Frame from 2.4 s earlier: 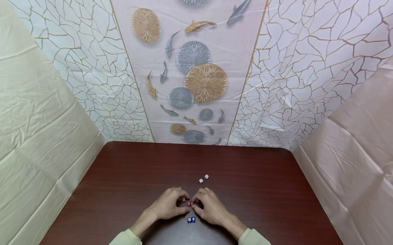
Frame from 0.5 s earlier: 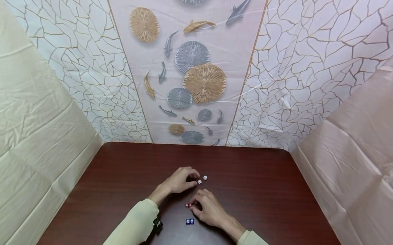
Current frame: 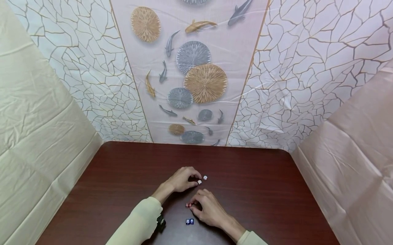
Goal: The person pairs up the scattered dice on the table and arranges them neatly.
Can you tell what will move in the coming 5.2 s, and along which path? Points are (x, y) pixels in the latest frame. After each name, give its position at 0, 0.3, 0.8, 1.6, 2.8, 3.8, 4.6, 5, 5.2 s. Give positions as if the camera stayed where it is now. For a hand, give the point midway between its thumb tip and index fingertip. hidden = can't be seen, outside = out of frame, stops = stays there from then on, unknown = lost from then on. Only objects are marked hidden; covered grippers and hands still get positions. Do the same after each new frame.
white die: (200, 182) (200, 182) (199, 183) (195, 182) (187, 192) stops
left hand: (203, 180) (204, 180) (204, 181) (199, 182) (191, 191) stops

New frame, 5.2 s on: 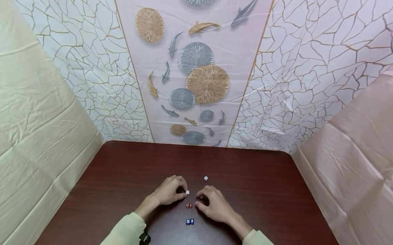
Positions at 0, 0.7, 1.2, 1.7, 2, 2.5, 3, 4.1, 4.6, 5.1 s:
white die: (206, 178) (206, 178) (206, 178) (206, 178) (206, 178) (206, 178) (206, 179) (204, 182) (200, 187) (194, 192)
right hand: (200, 199) (209, 185) (212, 180) (211, 180) (210, 179) (210, 179) (210, 179) (208, 183) (204, 188) (198, 191)

